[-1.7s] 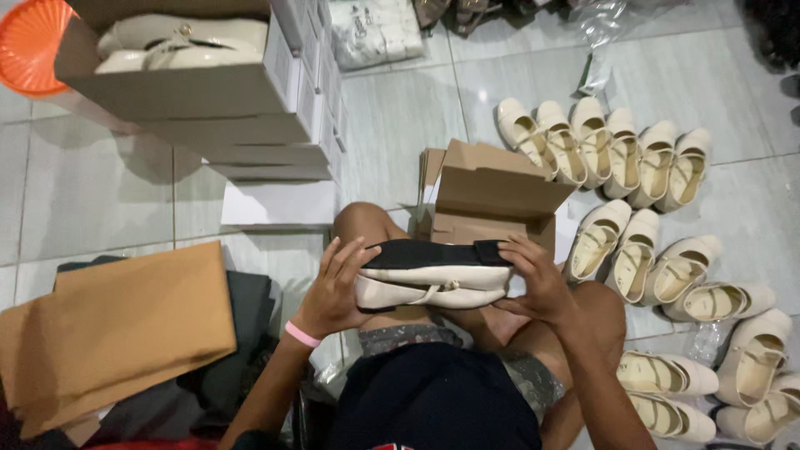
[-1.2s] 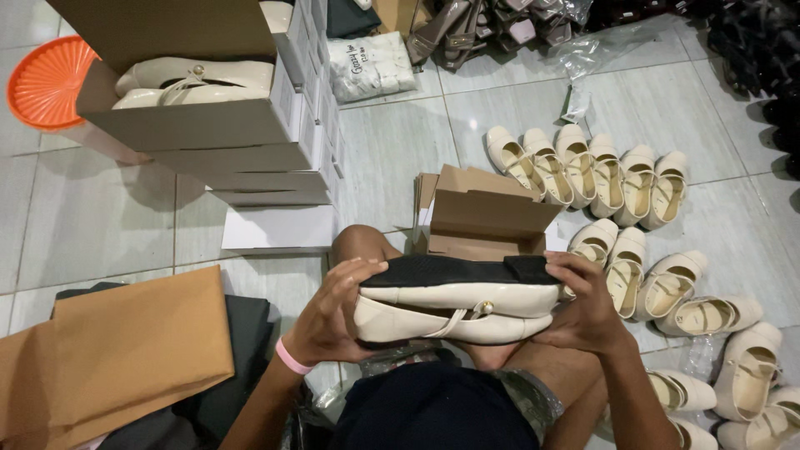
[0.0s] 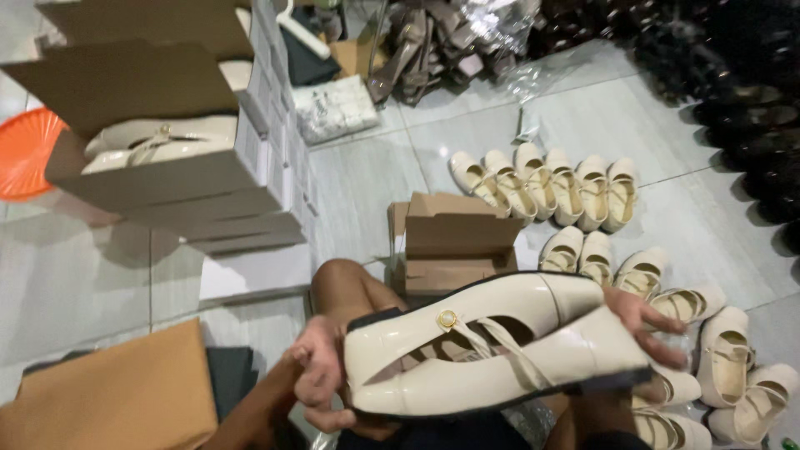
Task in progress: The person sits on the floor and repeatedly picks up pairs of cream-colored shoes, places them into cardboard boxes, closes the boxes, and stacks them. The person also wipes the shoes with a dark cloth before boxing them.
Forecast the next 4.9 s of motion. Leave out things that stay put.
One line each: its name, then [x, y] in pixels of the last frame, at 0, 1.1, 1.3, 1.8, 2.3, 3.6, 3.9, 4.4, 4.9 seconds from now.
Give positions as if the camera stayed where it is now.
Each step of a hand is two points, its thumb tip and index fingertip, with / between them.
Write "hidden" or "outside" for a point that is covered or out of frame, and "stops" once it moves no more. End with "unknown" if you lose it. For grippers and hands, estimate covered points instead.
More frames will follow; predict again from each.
pair of cream shoes: [488, 346] [459, 321] [457, 320] [445, 285] [433, 303] [445, 299] [446, 294] [441, 291] [470, 258]
left hand: [374, 319]/[357, 283] [396, 369]/[369, 284] [397, 374]/[368, 284] [392, 368]/[370, 226] [367, 265]/[401, 203] [381, 294]/[391, 231] [384, 298]/[391, 232] [375, 294]/[388, 231] [418, 289]/[432, 235]
right hand: [531, 341]/[582, 319] [537, 347]/[564, 265] [535, 348]/[562, 264] [523, 305]/[493, 288] [509, 330]/[480, 322] [522, 294]/[481, 322] [524, 287]/[477, 323] [512, 296]/[471, 310] [520, 280]/[511, 228]

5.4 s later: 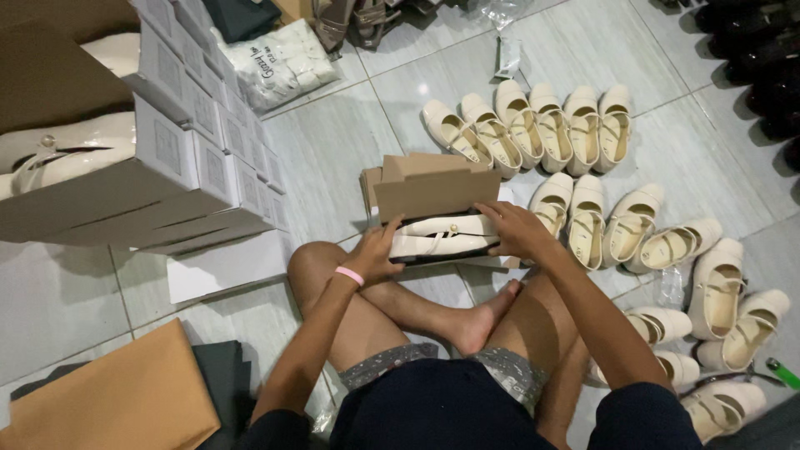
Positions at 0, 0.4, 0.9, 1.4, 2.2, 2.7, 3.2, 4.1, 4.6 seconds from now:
white cardboard shoe box: [441, 222] [441, 222] [450, 239] [453, 224] [456, 220] [454, 218] [450, 223] [457, 220] [457, 217]
left hand: [400, 267]/[400, 214] [400, 266]/[400, 219] [387, 255]/[360, 223] [393, 239]/[395, 209] [410, 249]/[400, 206] [411, 245]/[397, 212] [411, 248]/[396, 213] [421, 253]/[433, 242] [422, 257]/[431, 250]
right hand: [495, 254]/[480, 203] [490, 255]/[479, 210] [495, 259]/[499, 215] [506, 253]/[508, 217] [485, 254]/[510, 210] [481, 239]/[513, 204] [436, 199]/[436, 160] [467, 255]/[450, 232] [466, 256]/[449, 234]

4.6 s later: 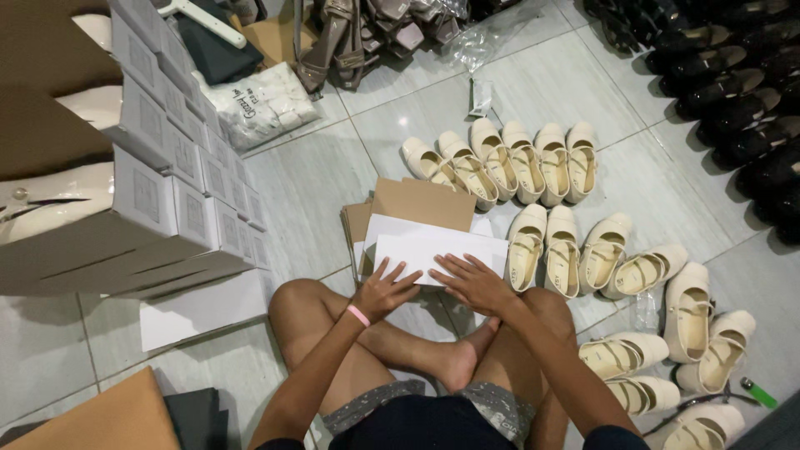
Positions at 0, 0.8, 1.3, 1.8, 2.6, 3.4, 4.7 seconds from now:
white cardboard shoe box: [439, 256] [436, 264] [437, 260] [437, 252] [214, 357] [208, 343] [208, 343]
left hand: [406, 295]/[415, 288] [394, 296]/[408, 285] [393, 291]/[405, 273] [384, 285]/[393, 273] [178, 413]/[170, 424] [336, 289]/[318, 275] [392, 287]/[395, 268]
right hand: [449, 293]/[432, 272] [474, 296]/[441, 278] [469, 292]/[439, 278] [446, 296]/[428, 277] [281, 438]/[267, 388] [380, 350]/[377, 337] [425, 280]/[444, 264]

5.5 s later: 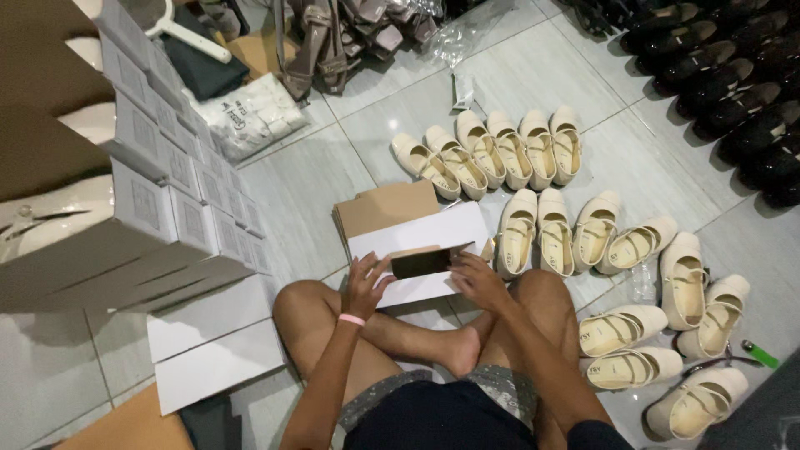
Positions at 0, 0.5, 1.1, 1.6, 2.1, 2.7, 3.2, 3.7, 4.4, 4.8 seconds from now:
white cardboard shoe box: [420, 260] [420, 257] [399, 235] [403, 241] stops
cream strap shoe: [424, 165] [424, 165] [424, 165] [421, 164] [425, 118] [353, 399] [332, 400] [374, 388] [435, 376] [423, 371]
cream strap shoe: [455, 161] [455, 161] [455, 161] [447, 147] [451, 97] [339, 348] [334, 352] stops
left hand: [392, 278]/[386, 261] [401, 274]/[387, 266] [346, 206]/[352, 208] [315, 259]/[324, 250] [304, 269]/[320, 253] outside/[202, 413] outside/[190, 433] [223, 434]/[270, 395] [298, 407]/[359, 396] [288, 406]/[357, 396]
right hand: [454, 274]/[450, 267] [449, 264]/[459, 237] [439, 265]/[436, 240] [429, 152]/[443, 119] [430, 107]/[455, 77] [337, 396]/[334, 327] [323, 417]/[314, 367] [371, 412]/[336, 354] [385, 371]/[366, 344] [371, 363]/[369, 346]

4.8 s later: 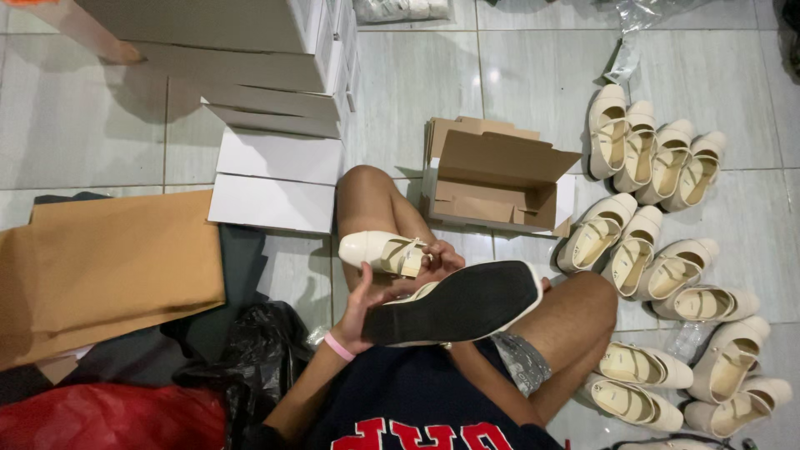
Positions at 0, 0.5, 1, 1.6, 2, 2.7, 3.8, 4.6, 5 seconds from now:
cream strap shoe: [452, 305] [444, 347] [418, 312] [428, 279] [424, 262] [404, 268] stops
cream strap shoe: [389, 254] [389, 254] [389, 254] [389, 254] [389, 254] [401, 240] stops
left hand: [362, 262]/[419, 287] [335, 255]/[413, 278] [309, 249]/[398, 254] [341, 226]/[404, 224] [336, 219]/[389, 219] [315, 224]/[371, 229] [320, 221]/[372, 228] [318, 228]/[363, 232] [312, 225]/[353, 232]
right hand: [442, 267]/[446, 252] [447, 322]/[443, 320] [499, 254]/[443, 265] [493, 240]/[470, 238] [496, 247]/[462, 243] [457, 262]/[447, 247] [469, 251]/[452, 244] [481, 267]/[458, 245] [465, 266]/[457, 245]

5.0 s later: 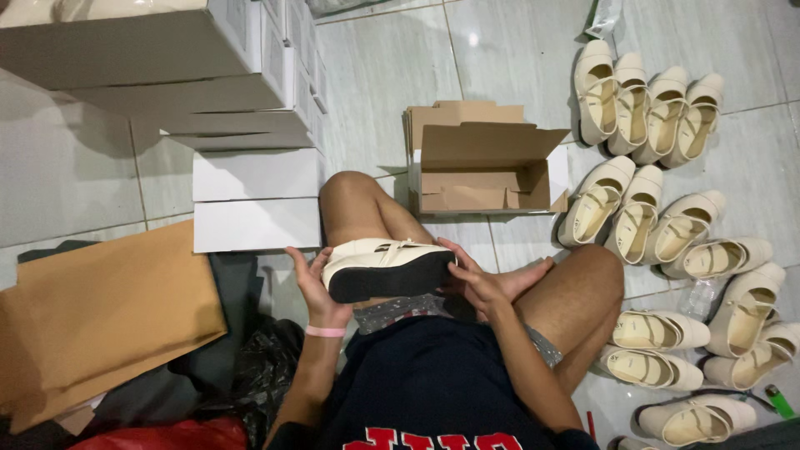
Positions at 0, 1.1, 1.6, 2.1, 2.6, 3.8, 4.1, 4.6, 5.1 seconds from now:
cream strap shoe: [389, 274] [383, 272] [384, 268] [384, 264] [386, 262] [396, 272] [400, 272] stops
cream strap shoe: [382, 246] [371, 248] [372, 243] [378, 239] [381, 237] [401, 244] [409, 245] stops
left hand: [283, 251]/[329, 249] [329, 281]/[296, 252] [309, 247]/[306, 234] [306, 236]/[295, 228] [317, 231]/[303, 228] [324, 239]/[321, 223] [333, 235]/[327, 220] [343, 228]/[333, 217] [353, 230]/[335, 217]
right hand: [450, 265]/[442, 241] [442, 264]/[438, 237] [441, 269]/[437, 238] [476, 243]/[445, 229] [443, 264]/[448, 234] [439, 298]/[442, 278] [446, 297]/[449, 276] [450, 285]/[451, 275] [445, 292]/[456, 256]

